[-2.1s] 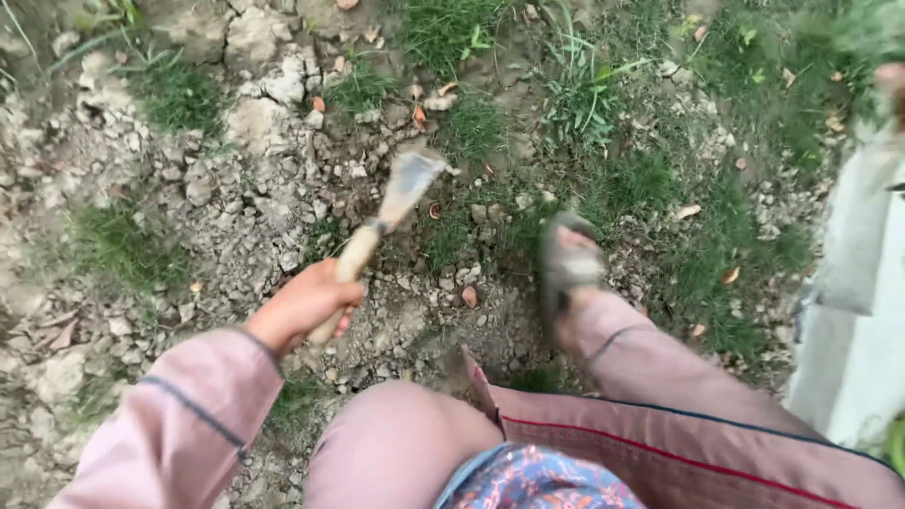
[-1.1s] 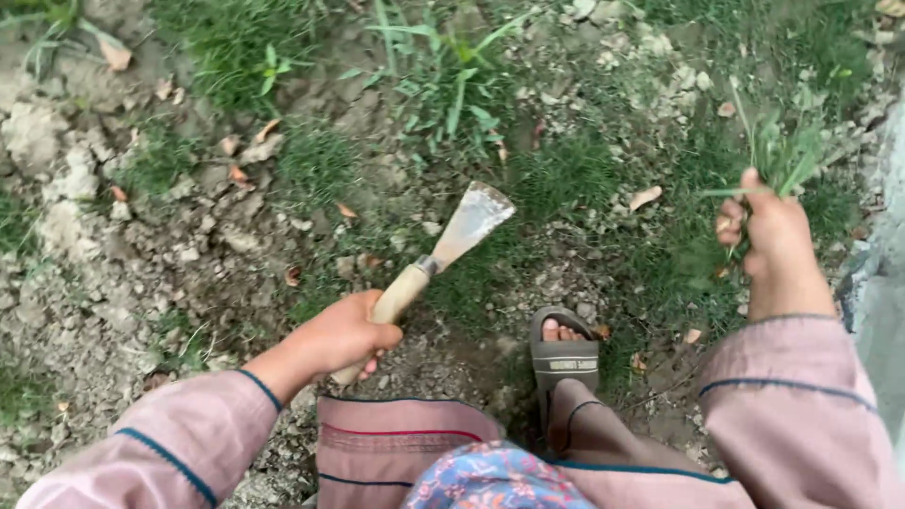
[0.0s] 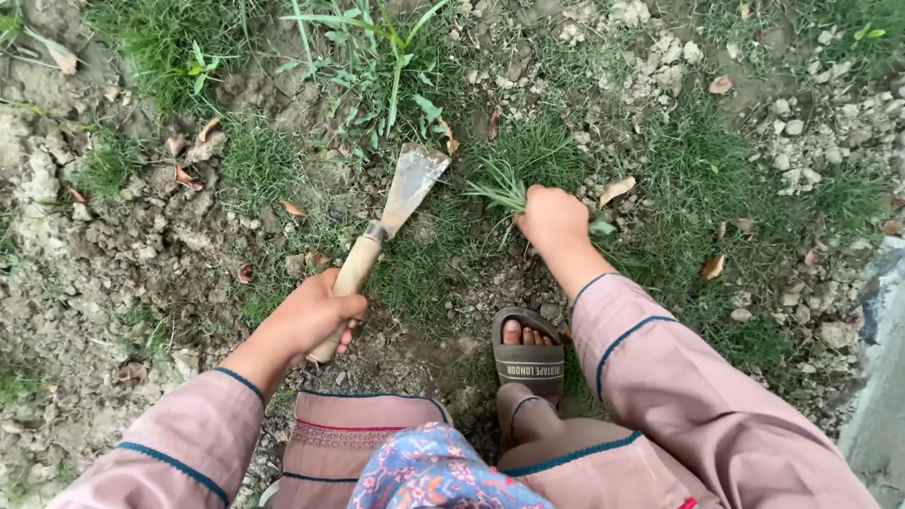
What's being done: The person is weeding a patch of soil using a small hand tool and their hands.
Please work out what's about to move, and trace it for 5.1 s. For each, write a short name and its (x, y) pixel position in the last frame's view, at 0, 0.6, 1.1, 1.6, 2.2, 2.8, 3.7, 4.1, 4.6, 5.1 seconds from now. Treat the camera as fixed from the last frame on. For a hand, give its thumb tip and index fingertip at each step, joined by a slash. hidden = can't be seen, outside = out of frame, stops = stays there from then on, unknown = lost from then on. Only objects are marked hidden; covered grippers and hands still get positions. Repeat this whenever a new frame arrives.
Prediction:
wooden-handled weeding trowel: (375, 239) (372, 237) (373, 239) (374, 239) (374, 240) (445, 239) (343, 290) (330, 292) (312, 239) (333, 214)
bunch of green weeds: (503, 194) (619, 174) (523, 209) (531, 213) (536, 275) (562, 219) (359, 253) (345, 246) (332, 189) (347, 154)
left hand: (364, 307)/(360, 301) (362, 309)/(358, 299) (364, 309)/(360, 300) (362, 310)/(359, 302) (363, 311)/(360, 303) (445, 309)/(440, 295) (365, 348)/(351, 337) (353, 340)/(354, 328) (331, 286)/(328, 278) (362, 240)/(364, 236)
right hand: (517, 214)/(537, 213) (599, 196)/(597, 207) (546, 222)/(533, 201) (566, 215)/(551, 201) (572, 276)/(554, 261) (545, 250)/(541, 245) (339, 292)/(337, 306) (332, 279)/(331, 292) (312, 223)/(307, 238) (331, 183)/(320, 205)

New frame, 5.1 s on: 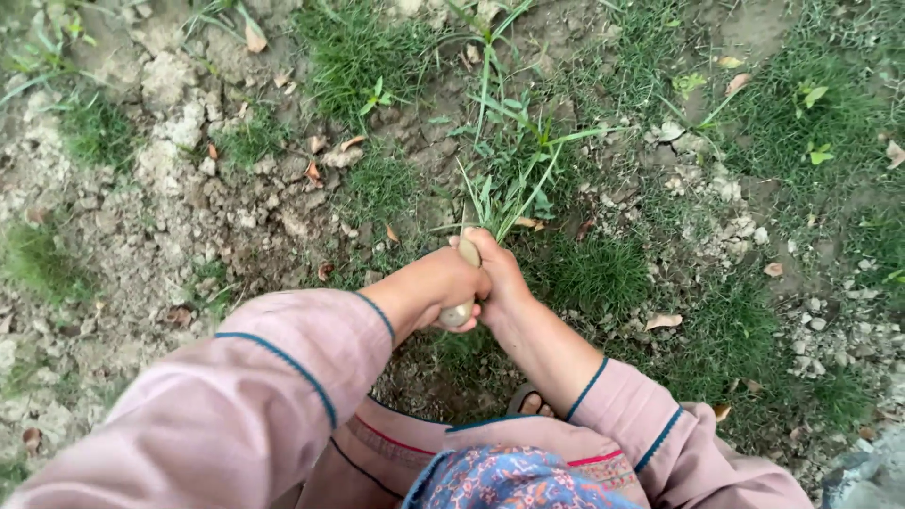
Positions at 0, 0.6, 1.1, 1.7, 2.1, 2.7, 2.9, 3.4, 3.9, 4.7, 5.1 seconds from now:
wooden-handled weeding trowel: (468, 254) (468, 257) (477, 235) (473, 259) (484, 244) (483, 257) (482, 249) (481, 252) (473, 254) (476, 245) (478, 245)
bunch of green weeds: (498, 209) (495, 218) (498, 194) (502, 215) (510, 201) (509, 214) (508, 208) (519, 223) (614, 237) (542, 146) (524, 121)
left hand: (490, 287)/(490, 284) (481, 291)/(478, 289) (495, 269)/(497, 268) (482, 299)/(483, 292) (493, 280)/(493, 278) (494, 286)/(480, 269) (494, 289)/(493, 279) (480, 301)/(469, 283) (465, 311)/(461, 289) (472, 290)/(460, 277) (474, 292)/(461, 280)
right hand: (474, 228)/(454, 241) (471, 233)/(460, 250) (480, 212)/(466, 229) (478, 236)/(471, 254) (491, 219)/(479, 239) (488, 227)/(478, 245) (488, 229)/(481, 248) (500, 245)/(495, 259) (591, 228)/(582, 251) (545, 168)/(550, 157) (519, 146)/(536, 145)

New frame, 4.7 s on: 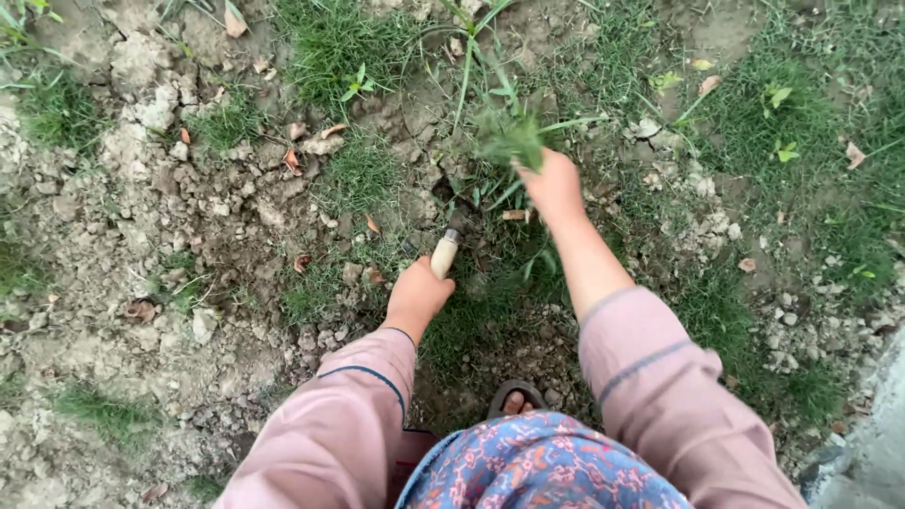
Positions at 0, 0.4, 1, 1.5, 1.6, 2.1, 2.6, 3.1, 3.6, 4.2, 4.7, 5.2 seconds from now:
wooden-handled weeding trowel: (451, 238) (453, 238) (453, 237) (452, 238) (451, 238) (465, 228) (475, 200) (474, 227) (467, 234) (456, 239) stops
bunch of green weeds: (515, 141) (497, 116) (495, 119) (508, 124) (506, 125) (506, 125) (508, 129) (509, 141) (518, 138) (528, 132) stops
left hand: (448, 282)/(435, 269) (449, 284)/(435, 272) (451, 285)/(434, 273) (448, 285)/(433, 272) (447, 285)/(432, 272) (469, 273)/(451, 252) (487, 230)/(478, 228) (475, 248)/(472, 235) (460, 264)/(448, 252) (452, 277)/(439, 260) stops
right hand: (518, 163)/(522, 152) (493, 141)/(509, 141) (512, 144)/(519, 137) (520, 149)/(523, 137) (521, 151)/(525, 136) (517, 150)/(523, 138) (520, 149)/(524, 139) (520, 164)/(527, 142) (524, 159)/(529, 148) (525, 153)/(533, 144) (525, 156)/(534, 145) (535, 155)/(541, 148)

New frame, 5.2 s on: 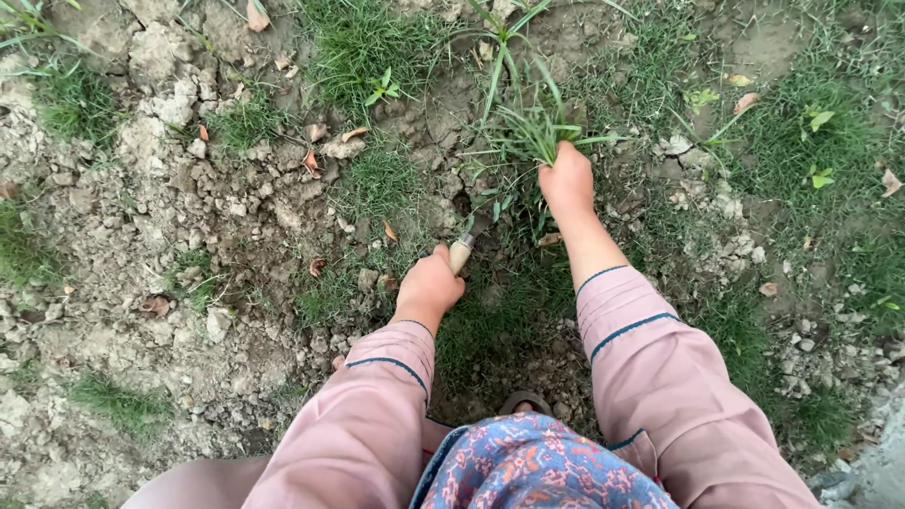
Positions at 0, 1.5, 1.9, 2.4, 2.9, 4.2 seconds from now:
wooden-handled weeding trowel: (464, 243) (464, 245) (466, 244) (466, 244) (463, 244) (439, 238)
bunch of green weeds: (537, 136) (543, 125) (448, 154) (434, 157) (685, 122) (662, 226)
left hand: (458, 281)/(443, 262) (458, 283)/(443, 264) (458, 285)/(444, 263) (457, 284)/(445, 263) (454, 282)/(442, 263) (419, 279)/(406, 255)
right hand: (547, 163)/(554, 155) (545, 151)/(547, 149) (470, 168)/(474, 158) (469, 164)/(470, 162) (645, 130)/(639, 132) (643, 226)/(635, 240)

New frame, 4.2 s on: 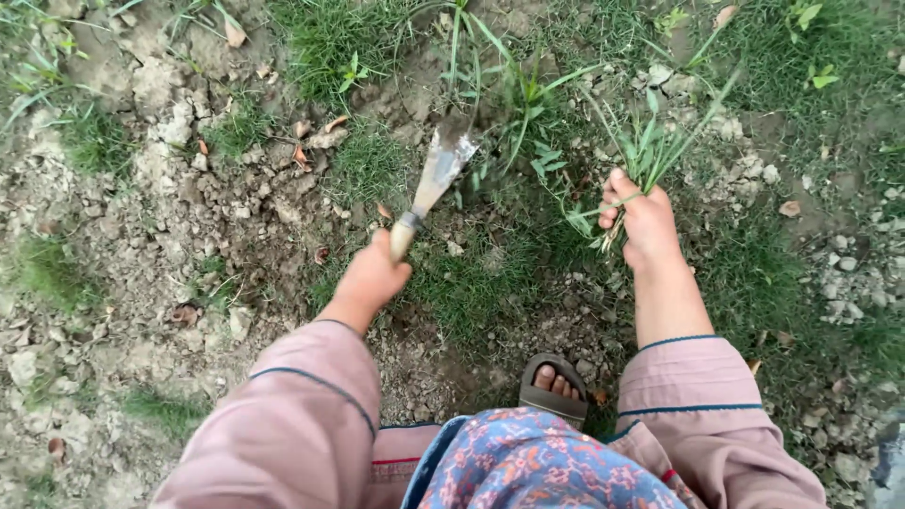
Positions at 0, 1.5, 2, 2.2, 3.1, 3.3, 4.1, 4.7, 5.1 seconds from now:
wooden-handled weeding trowel: (414, 219) (469, 234) (483, 217) (471, 198) (486, 216) (478, 228) (467, 212) (471, 202) (473, 201)
bunch of green weeds: (636, 167) (506, 210) (511, 181) (498, 163) (510, 169) (505, 183) (488, 189) (538, 78) (554, 58)
left hand: (400, 262)/(385, 241) (448, 288)/(443, 261) (490, 250)/(501, 227) (477, 230)/(488, 203) (498, 239)/(478, 196) (485, 256)/(471, 204) (463, 266)/(451, 216) (466, 257)/(454, 209) (467, 259)/(457, 208)
right hand: (616, 171)/(612, 187) (486, 230)/(488, 247) (492, 196)/(484, 224) (478, 179)/(467, 207) (483, 192)/(477, 206) (477, 204)/(471, 207) (479, 217)/(477, 228) (533, 103)/(549, 93) (540, 92)/(549, 81)

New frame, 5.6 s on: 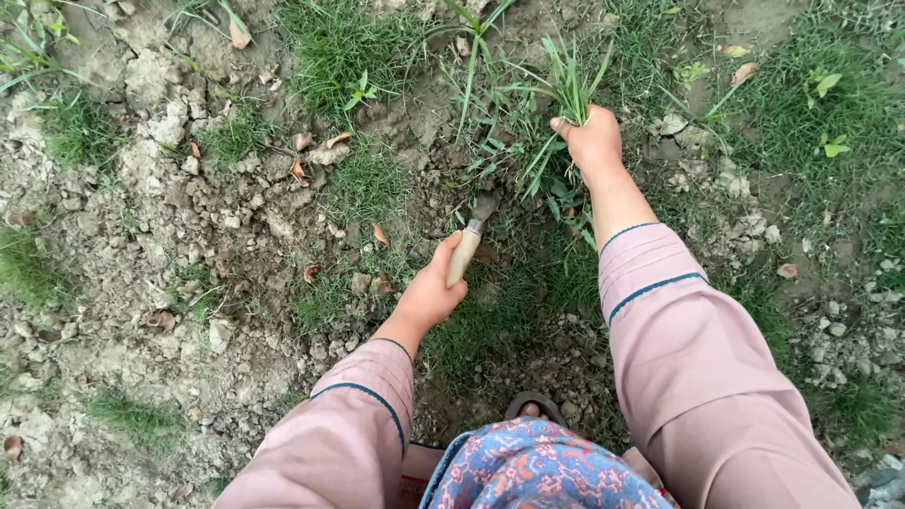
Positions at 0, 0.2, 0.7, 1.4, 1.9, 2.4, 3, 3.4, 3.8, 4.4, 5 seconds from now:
wooden-handled weeding trowel: (474, 228) (474, 228) (470, 232) (465, 235) (470, 231) (470, 229) (473, 230) (471, 228) (471, 227) (462, 257) (465, 243)
bunch of green weeds: (570, 93) (570, 94) (516, 135) (476, 197) (515, 143) (494, 180) (518, 106) (502, 176) (573, 89) (448, 233) (491, 213)
right hand: (552, 123)/(560, 120) (553, 125)/(562, 121) (518, 157)/(532, 144) (502, 218)/(503, 174) (530, 163)/(541, 139) (528, 188)/(527, 177) (524, 146)/(524, 141) (540, 183)/(532, 169) (556, 106)/(557, 113) (476, 244)/(472, 225) (535, 227)/(517, 185)

